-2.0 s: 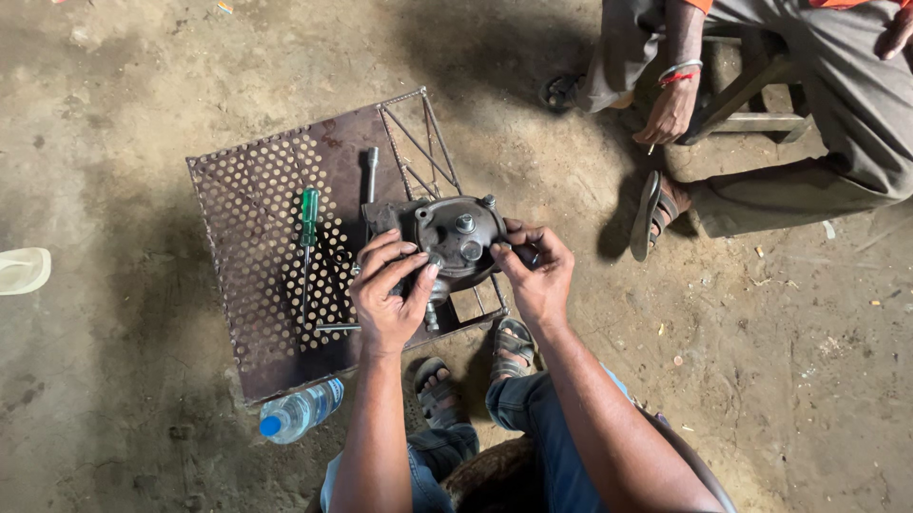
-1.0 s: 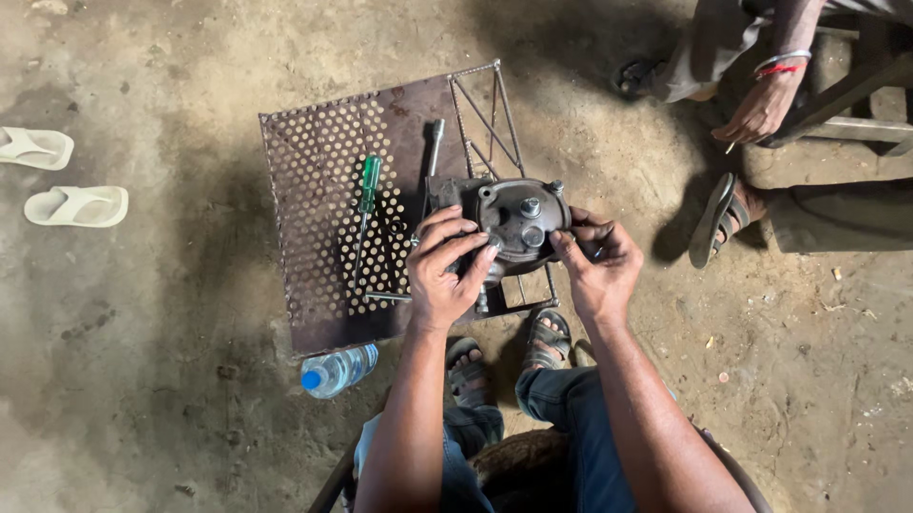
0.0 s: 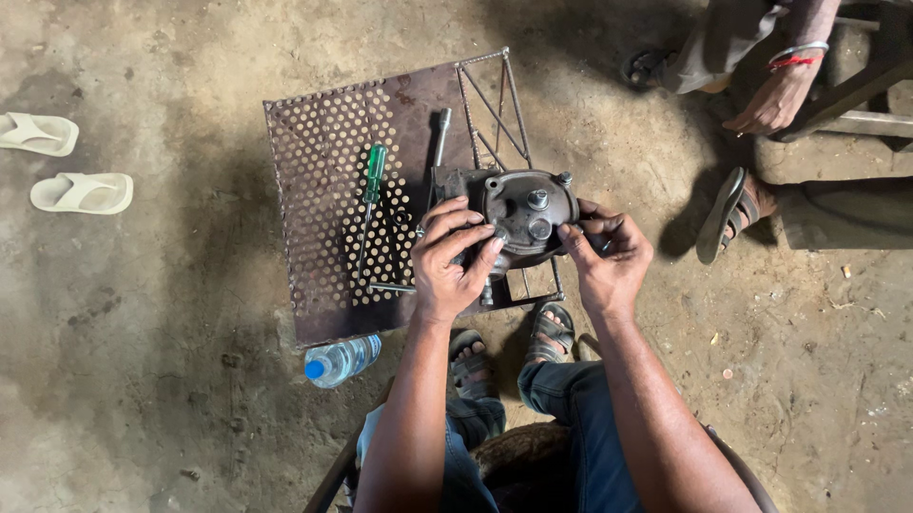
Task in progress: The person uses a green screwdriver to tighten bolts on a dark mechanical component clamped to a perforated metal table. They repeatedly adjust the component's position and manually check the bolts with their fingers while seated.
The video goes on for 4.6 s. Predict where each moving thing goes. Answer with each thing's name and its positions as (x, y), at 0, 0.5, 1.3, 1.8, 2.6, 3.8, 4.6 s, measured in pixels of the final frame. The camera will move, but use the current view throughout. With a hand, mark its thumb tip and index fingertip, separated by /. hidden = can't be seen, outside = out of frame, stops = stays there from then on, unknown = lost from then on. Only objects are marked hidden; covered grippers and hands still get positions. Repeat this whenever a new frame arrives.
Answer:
right hand: (571, 232)/(583, 229) (572, 233)/(583, 228) (571, 231)/(578, 227) (573, 235)/(577, 225) (570, 232)/(576, 230) (573, 229)/(578, 220) (580, 171)/(579, 165)

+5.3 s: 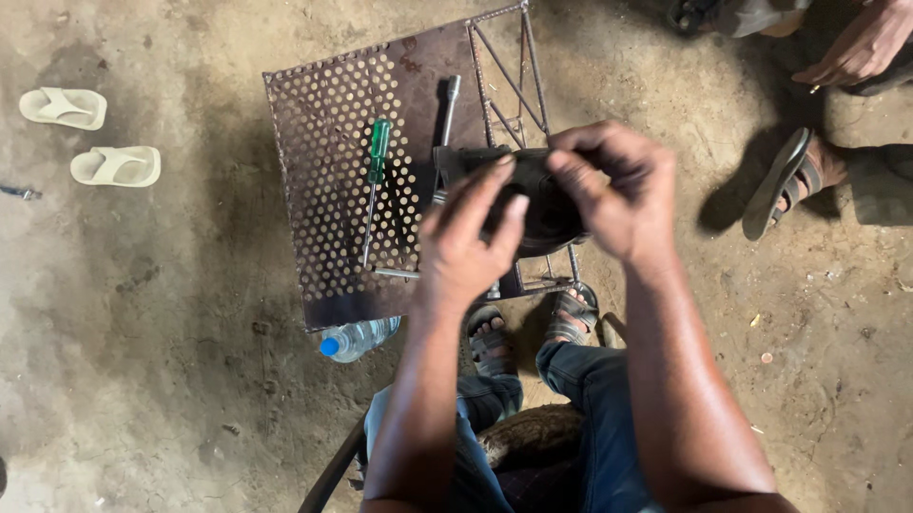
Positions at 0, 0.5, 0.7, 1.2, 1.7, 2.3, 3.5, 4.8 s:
left hand: (515, 202)/(505, 164) (520, 213)/(517, 177) (528, 220)/(530, 172) (526, 227)/(535, 179) (526, 228)/(534, 179) (524, 228)/(534, 182) (524, 229)/(522, 201) (526, 227)/(536, 188)
right hand: (552, 160)/(557, 152) (560, 168)/(565, 161) (552, 167)/(558, 162) (562, 198)/(553, 167) (545, 201)/(564, 176) (548, 203)/(560, 174) (564, 204)/(555, 168) (566, 201)/(556, 167)

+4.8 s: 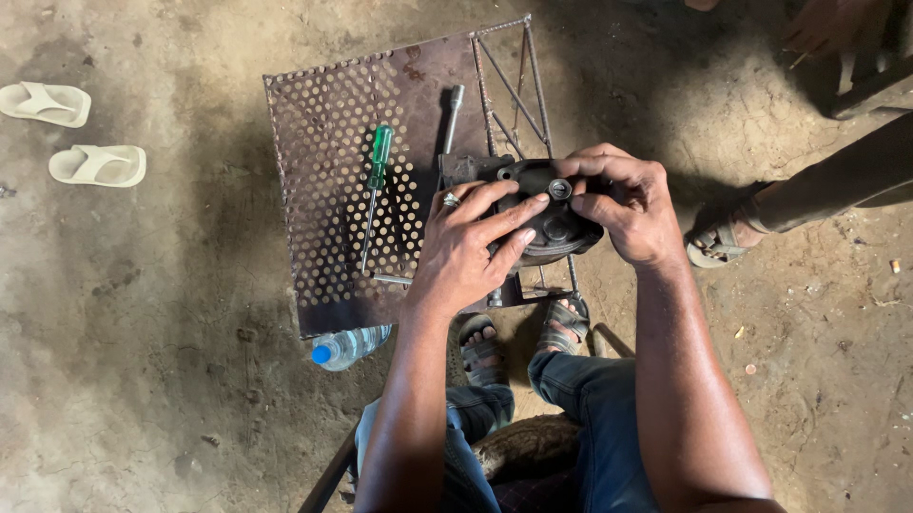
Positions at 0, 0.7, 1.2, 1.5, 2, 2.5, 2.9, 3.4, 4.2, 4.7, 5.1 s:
right hand: (573, 209)/(564, 175) (551, 207)/(576, 190) (562, 209)/(565, 176) (550, 211)/(557, 182) (562, 209)/(573, 189) (555, 213)/(562, 171) (555, 213)/(561, 177) (558, 205)/(579, 191) (570, 211)/(566, 185) (568, 207)/(568, 179) (554, 211)/(559, 184)

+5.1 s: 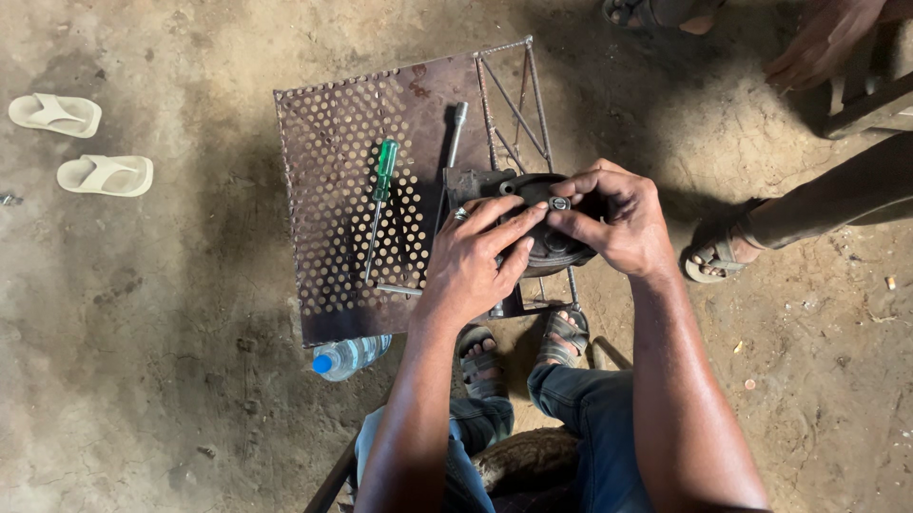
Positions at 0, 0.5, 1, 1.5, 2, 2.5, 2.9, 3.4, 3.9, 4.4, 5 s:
right hand: (556, 221)/(561, 195) (568, 217)/(569, 189) (566, 219)/(564, 196) (564, 222)/(568, 190) (565, 227)/(563, 186) (555, 227)/(556, 189) (554, 227)/(557, 188) (567, 229)/(560, 188) (572, 229)/(562, 187) (566, 231)/(557, 187) (558, 228)/(555, 186)

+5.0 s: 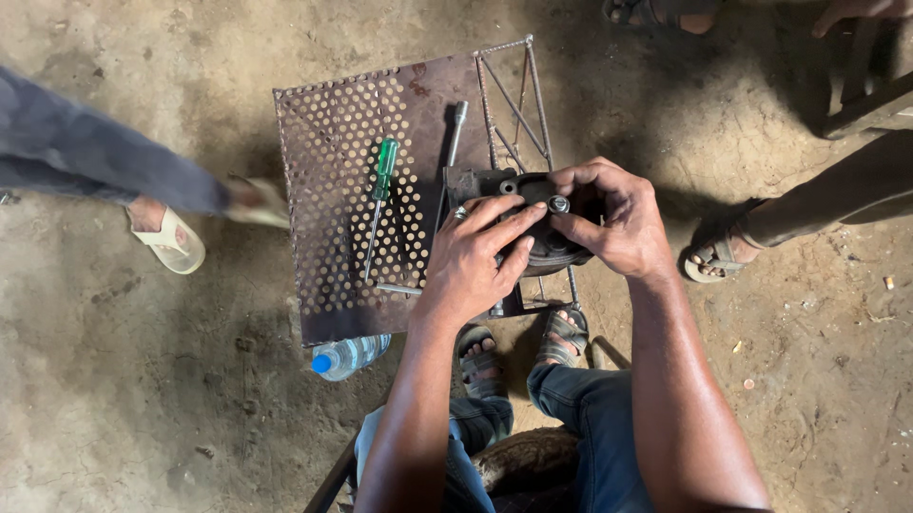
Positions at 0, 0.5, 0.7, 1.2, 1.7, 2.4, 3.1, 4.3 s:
green-handled screwdriver: (381, 190) (381, 190) (381, 190) (381, 190) (381, 190) (381, 190) (378, 177) (648, 111)
left hand: (530, 239)/(545, 203) (531, 239)/(543, 203) (532, 239)/(544, 204) (531, 239)/(544, 205) (532, 239)/(542, 206) (525, 234)/(532, 203) (371, 210)/(367, 205) (551, 228)/(571, 181)
right hand: (558, 225)/(556, 184) (562, 227)/(558, 185) (559, 226)/(558, 184) (562, 229)/(559, 185) (558, 226)/(559, 185) (556, 218)/(569, 195) (576, 196)/(582, 161) (596, 132)/(746, 27)

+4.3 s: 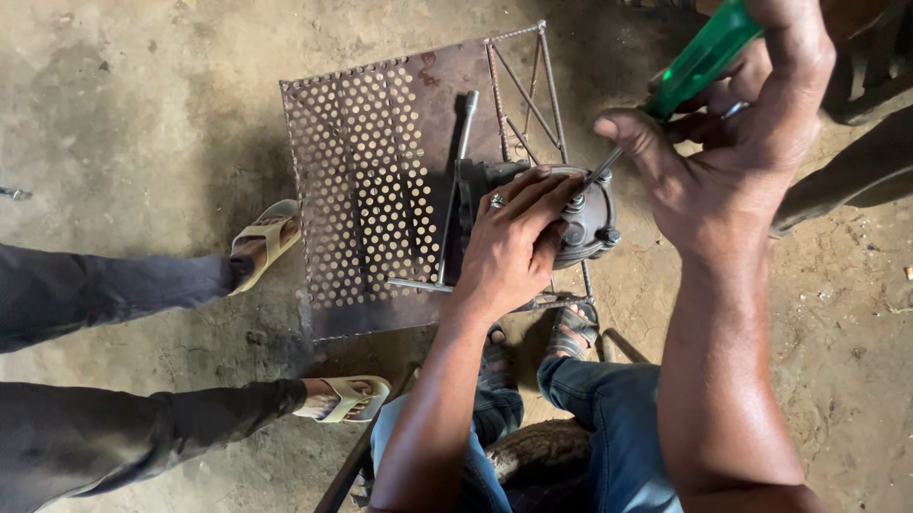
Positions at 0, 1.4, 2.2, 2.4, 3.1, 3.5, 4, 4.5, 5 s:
green-handled screwdriver: (659, 108) (647, 131) (657, 129) (654, 126) (651, 136) (661, 132) (653, 139) (649, 125) (669, 126)
left hand: (556, 224)/(576, 176) (554, 232)/(569, 182) (553, 232)/(570, 177) (553, 233)/(569, 175) (560, 230)/(569, 180) (558, 233)/(566, 181) (563, 234)/(568, 184) (573, 226)/(565, 179) (585, 218)/(557, 196)
right hand: (602, 127)/(760, 16) (783, 65)/(743, 32) (723, 75)/(767, 25) (710, 87)/(743, 23) (685, 90)/(742, 51) (701, 81)/(764, 30) (679, 98)/(754, 50) (651, 97)/(733, 28) (646, 93)/(730, 30)

